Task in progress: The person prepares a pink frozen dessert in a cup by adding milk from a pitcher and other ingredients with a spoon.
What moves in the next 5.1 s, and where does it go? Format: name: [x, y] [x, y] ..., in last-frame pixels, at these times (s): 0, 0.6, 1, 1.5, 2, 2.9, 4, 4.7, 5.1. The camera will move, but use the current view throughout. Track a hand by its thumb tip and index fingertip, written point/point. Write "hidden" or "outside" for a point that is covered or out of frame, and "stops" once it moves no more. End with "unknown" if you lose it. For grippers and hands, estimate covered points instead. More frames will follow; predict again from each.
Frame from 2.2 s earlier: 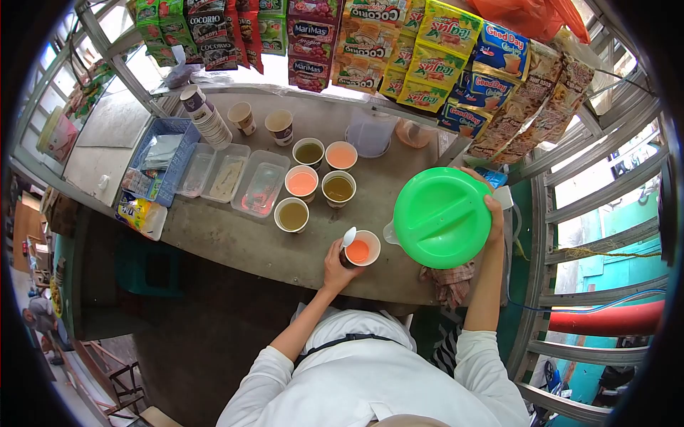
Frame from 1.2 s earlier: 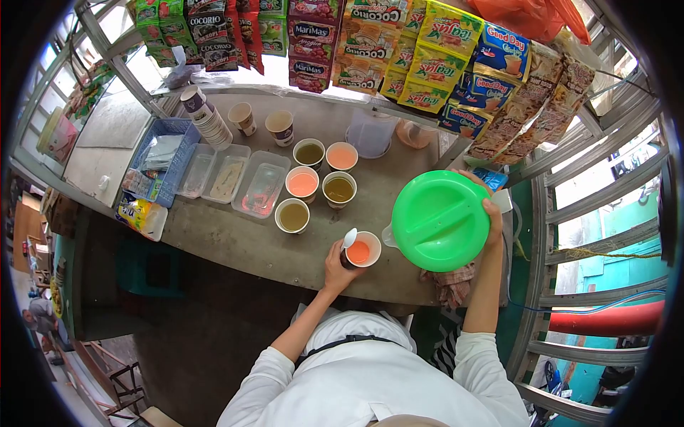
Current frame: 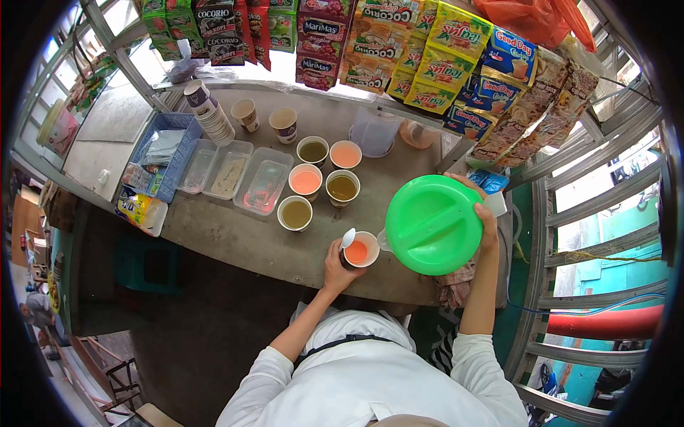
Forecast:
clear pitcher with green lid: [435, 225] [430, 227] [425, 230] [418, 231] [412, 232] stops
right hand: [479, 207]/[455, 181] [472, 211]/[448, 183] [466, 214]/[442, 185] [459, 216]/[437, 186] [454, 216]/[431, 185] [459, 214]/[434, 186] [455, 214]/[429, 187] [453, 214]/[428, 187] unknown

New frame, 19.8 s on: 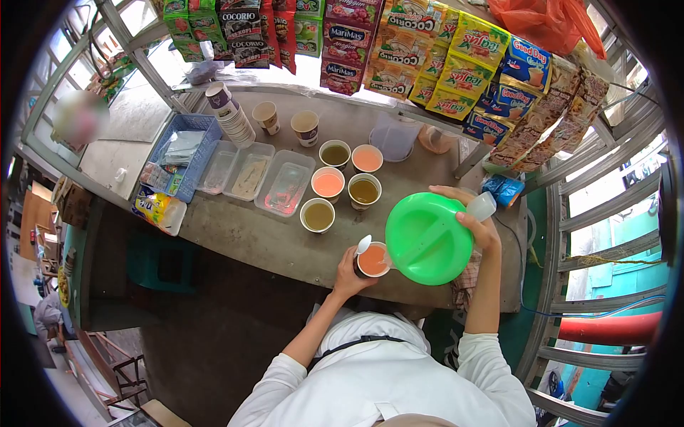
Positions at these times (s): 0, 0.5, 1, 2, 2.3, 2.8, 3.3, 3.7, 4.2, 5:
clear pitcher with green lid: hidden [433, 236] [446, 229] [492, 209] [500, 206] stops
white plastic spoon: [362, 247] [362, 246] [361, 246] [360, 246] [339, 251] [370, 243] [397, 252] [399, 243] [386, 259] [384, 271]
left hand: [376, 278]/[360, 246] [376, 278]/[360, 246] [377, 275]/[360, 245] [369, 277]/[350, 250] [338, 262]/[338, 255] [382, 256]/[394, 254] [408, 267]/[417, 265] [400, 266]/[400, 255] [371, 277]/[344, 249] [386, 280]/[356, 243]

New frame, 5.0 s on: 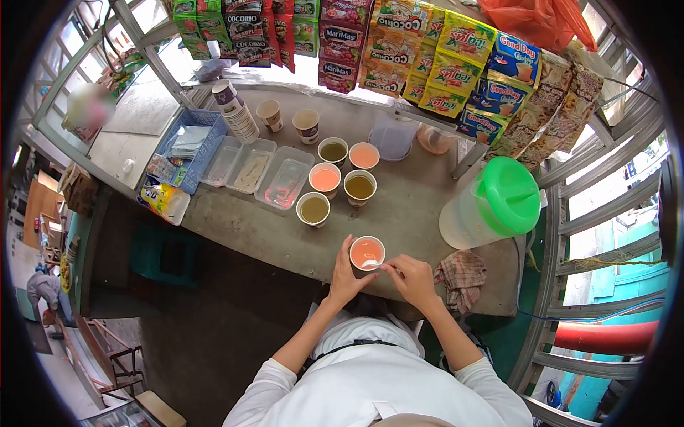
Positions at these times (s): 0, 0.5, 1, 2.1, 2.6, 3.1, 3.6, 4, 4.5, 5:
paper cup of pink drink: [367, 253] [368, 254] hidden [367, 253] [367, 254] [367, 254] [362, 240] [354, 221] [352, 218] [348, 214]
white plastic spoon: [374, 264] [369, 253] [375, 262] [372, 257] [378, 262] [384, 258] [381, 242] [374, 222] [370, 220] [364, 211]
right hand: [384, 269]/[389, 268] [380, 265]/[382, 262] [380, 267]/[384, 265] [379, 261]/[382, 260] [374, 270]/[390, 245] [353, 275]/[380, 246] [348, 250]/[370, 234] [341, 231]/[365, 216] [335, 229]/[361, 213] [365, 211]/[371, 205]

